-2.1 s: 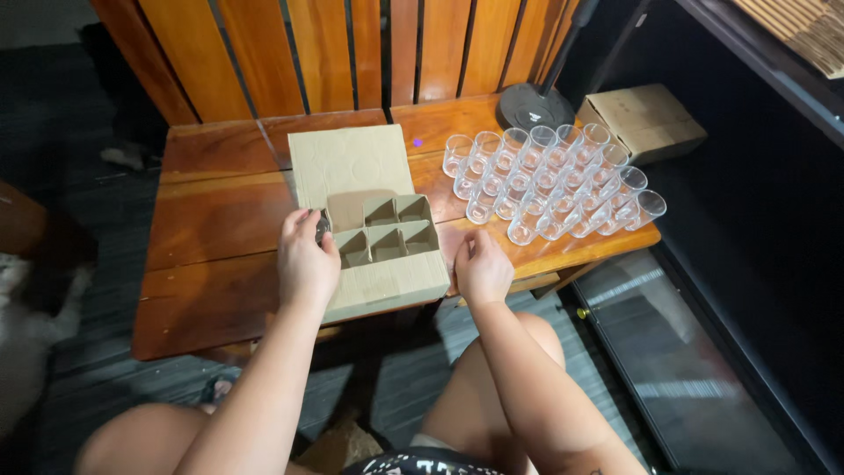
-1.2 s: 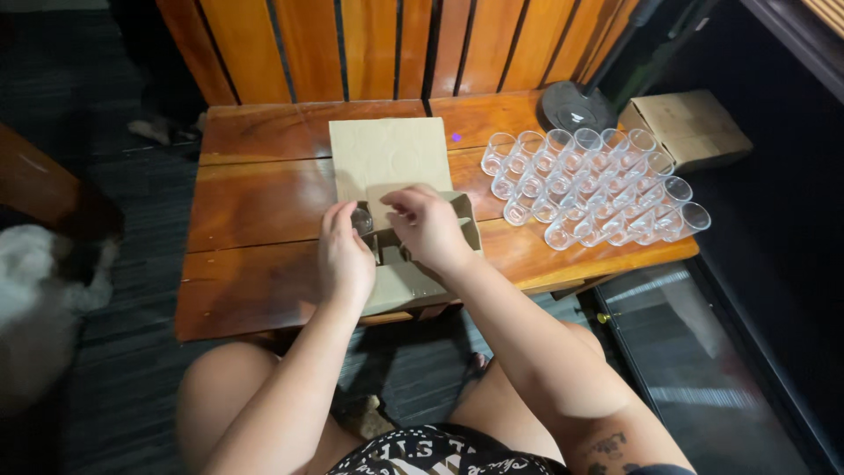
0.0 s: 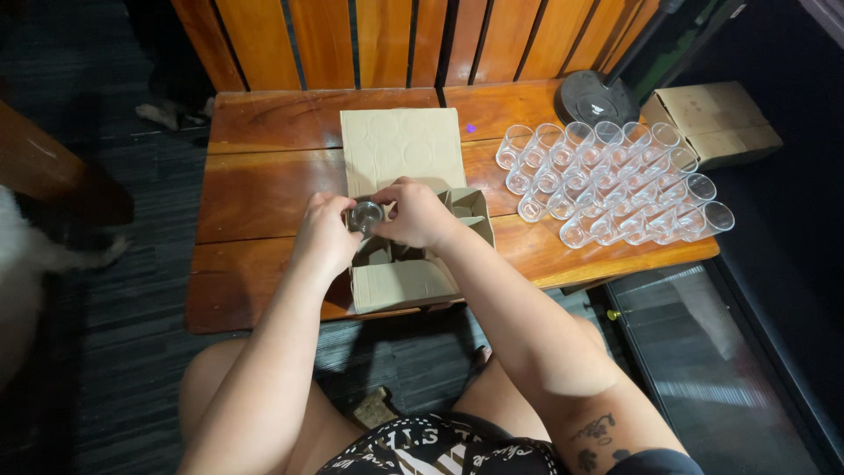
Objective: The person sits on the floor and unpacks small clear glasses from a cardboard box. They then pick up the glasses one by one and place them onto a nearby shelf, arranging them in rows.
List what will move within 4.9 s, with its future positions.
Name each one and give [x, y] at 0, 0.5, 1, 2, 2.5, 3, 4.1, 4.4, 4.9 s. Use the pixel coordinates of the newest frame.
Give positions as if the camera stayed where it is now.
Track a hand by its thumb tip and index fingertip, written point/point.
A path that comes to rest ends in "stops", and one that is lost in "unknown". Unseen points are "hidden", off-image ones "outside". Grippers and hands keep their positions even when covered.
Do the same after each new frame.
small clear glass: [367, 216] [366, 216] [366, 198] [528, 201] [554, 229] [554, 228] [552, 232] stops
left hand: [356, 240]/[353, 208] [349, 241]/[356, 209] [349, 219]/[352, 181] [550, 216]/[517, 216] [555, 248]/[537, 220] [558, 248]/[539, 225] [564, 260]/[537, 224] [471, 196]/[453, 173] [353, 165]/[327, 159]
right hand: [372, 231]/[372, 203] [369, 236]/[369, 205] [359, 219]/[368, 182] [536, 226]/[567, 202] [550, 242]/[573, 235] [547, 244]/[566, 236] [551, 254]/[573, 243] [537, 266]/[548, 260] [462, 301]/[476, 261]

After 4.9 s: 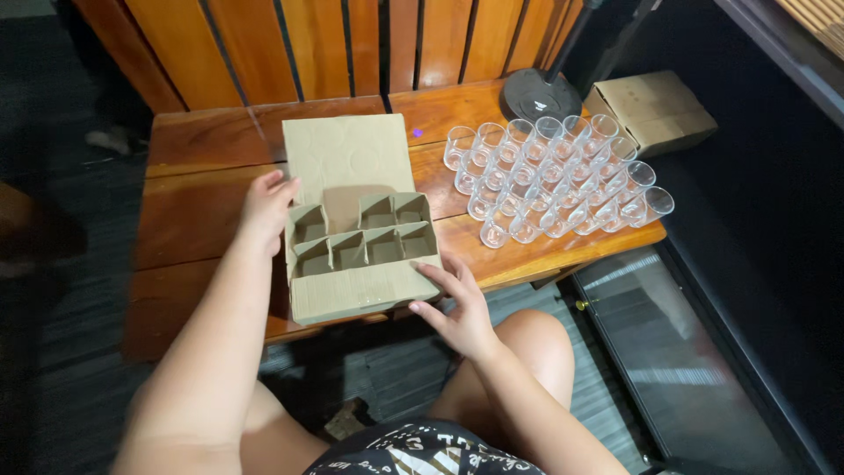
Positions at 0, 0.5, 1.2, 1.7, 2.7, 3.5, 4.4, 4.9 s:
cardboard box with dividers: [363, 245] [363, 247] [362, 253] [360, 251] [359, 262] [372, 256] [495, 273] [551, 286]
left hand: [298, 176]/[274, 173] [257, 162]/[288, 178] [332, 251]/[313, 208] [329, 259]/[280, 200] [319, 273]/[282, 232] [329, 291]/[276, 255] [467, 322]/[386, 278] [517, 327]/[438, 279]
right hand: [410, 305]/[420, 264] [408, 305]/[421, 266] [403, 307]/[420, 264] [420, 290]/[454, 263] [350, 335]/[359, 342] [380, 355]/[404, 348] [528, 371]/[541, 345] [582, 384]/[594, 358]

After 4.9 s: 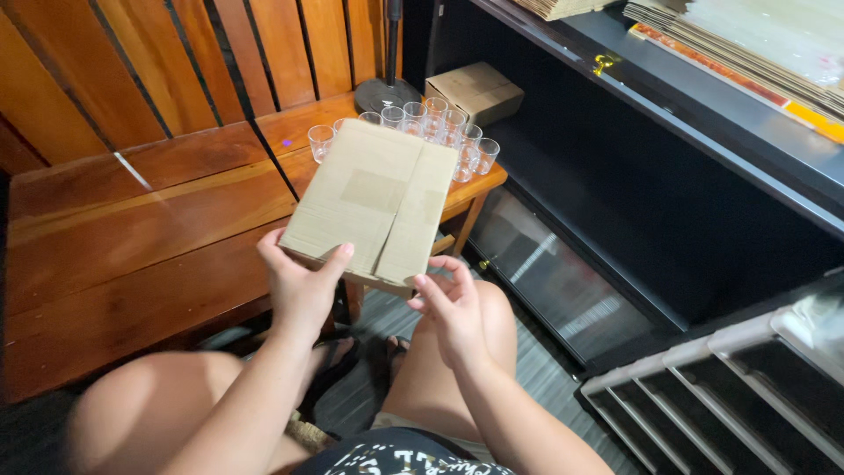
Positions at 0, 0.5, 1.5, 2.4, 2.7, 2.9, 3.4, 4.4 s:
cardboard box with dividers: [372, 206] [429, 189] [459, 124] [473, 60] [472, 64] [476, 65] stops
left hand: [351, 241]/[286, 227] [406, 223]/[344, 200] [432, 140]/[390, 117] [454, 60]/[424, 46] [457, 57]/[428, 42] [462, 60]/[430, 49] [460, 69]/[431, 59] [460, 65]/[429, 57]
right hand: [420, 275]/[431, 258] [465, 259]/[475, 251] [476, 170]/[487, 178] [484, 83]/[495, 97] [485, 84]/[494, 97] [487, 83]/[495, 96] [482, 87]/[494, 104] [490, 93]/[503, 103]

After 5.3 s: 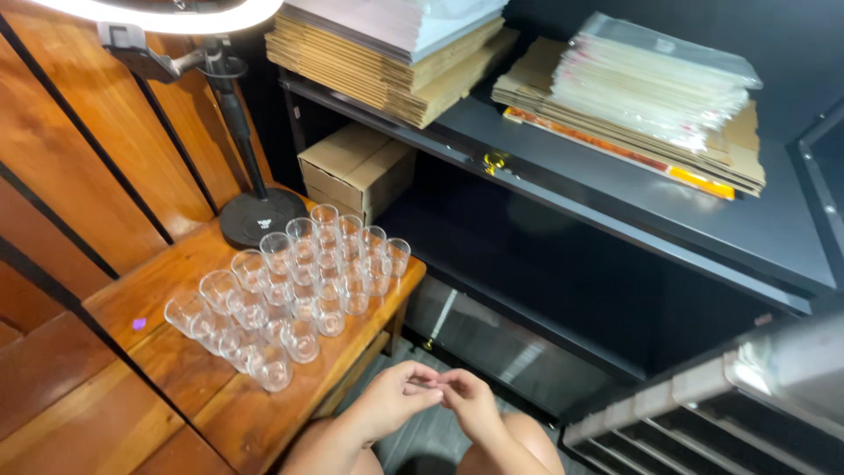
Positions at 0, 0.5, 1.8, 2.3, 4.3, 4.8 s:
left hand: [440, 394]/[438, 381] [422, 419]/[421, 420] [426, 424]/[423, 415] [425, 421]/[424, 413] [424, 403]/[422, 409] [423, 403]/[422, 409]
right hand: [438, 386]/[436, 383] [424, 423]/[420, 420] [423, 411]/[418, 410] [424, 411]/[417, 405] unknown

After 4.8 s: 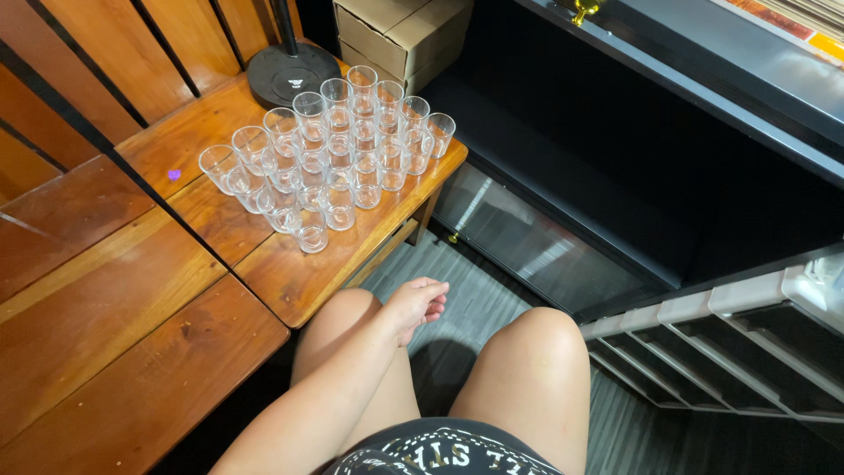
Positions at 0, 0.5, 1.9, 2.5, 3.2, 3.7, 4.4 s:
small clear glass: [311, 231] [311, 231] [307, 233] [309, 234] [316, 240] [437, 124] outside
left hand: [447, 285]/[445, 290] [452, 304]/[453, 296] [311, 257]/[282, 239] [314, 261]/[285, 238] [327, 259]/[292, 239] [427, 158]/[406, 123] outside

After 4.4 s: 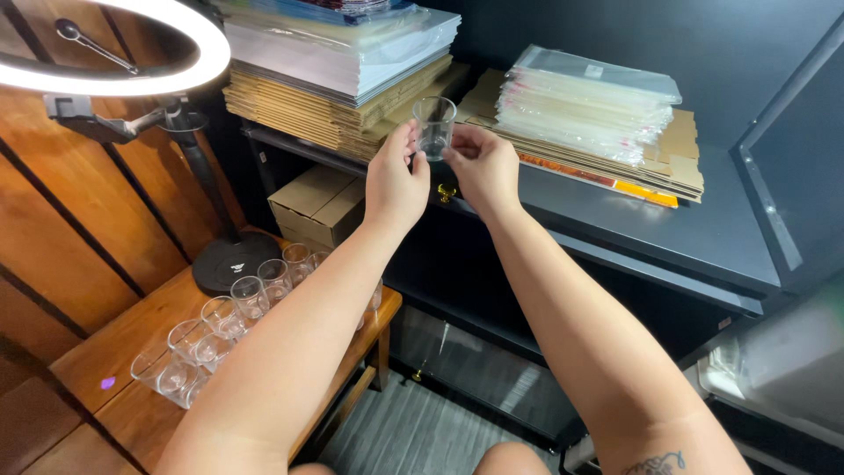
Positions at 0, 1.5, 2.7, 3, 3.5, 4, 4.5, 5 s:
left hand: [423, 153]/[413, 123] [435, 153]/[409, 124] [398, 445]/[400, 442] [400, 449]/[398, 447] [397, 443]/[392, 453] [399, 447]/[398, 454] [397, 451]/[400, 451] [395, 442]/[394, 435]
right hand: [440, 154]/[448, 133] [436, 151]/[438, 120] [400, 439]/[389, 434] [396, 446]/[388, 439] [390, 451]/[389, 462] [391, 453]/[394, 463] [394, 452]/[393, 458] [392, 440]/[387, 432]

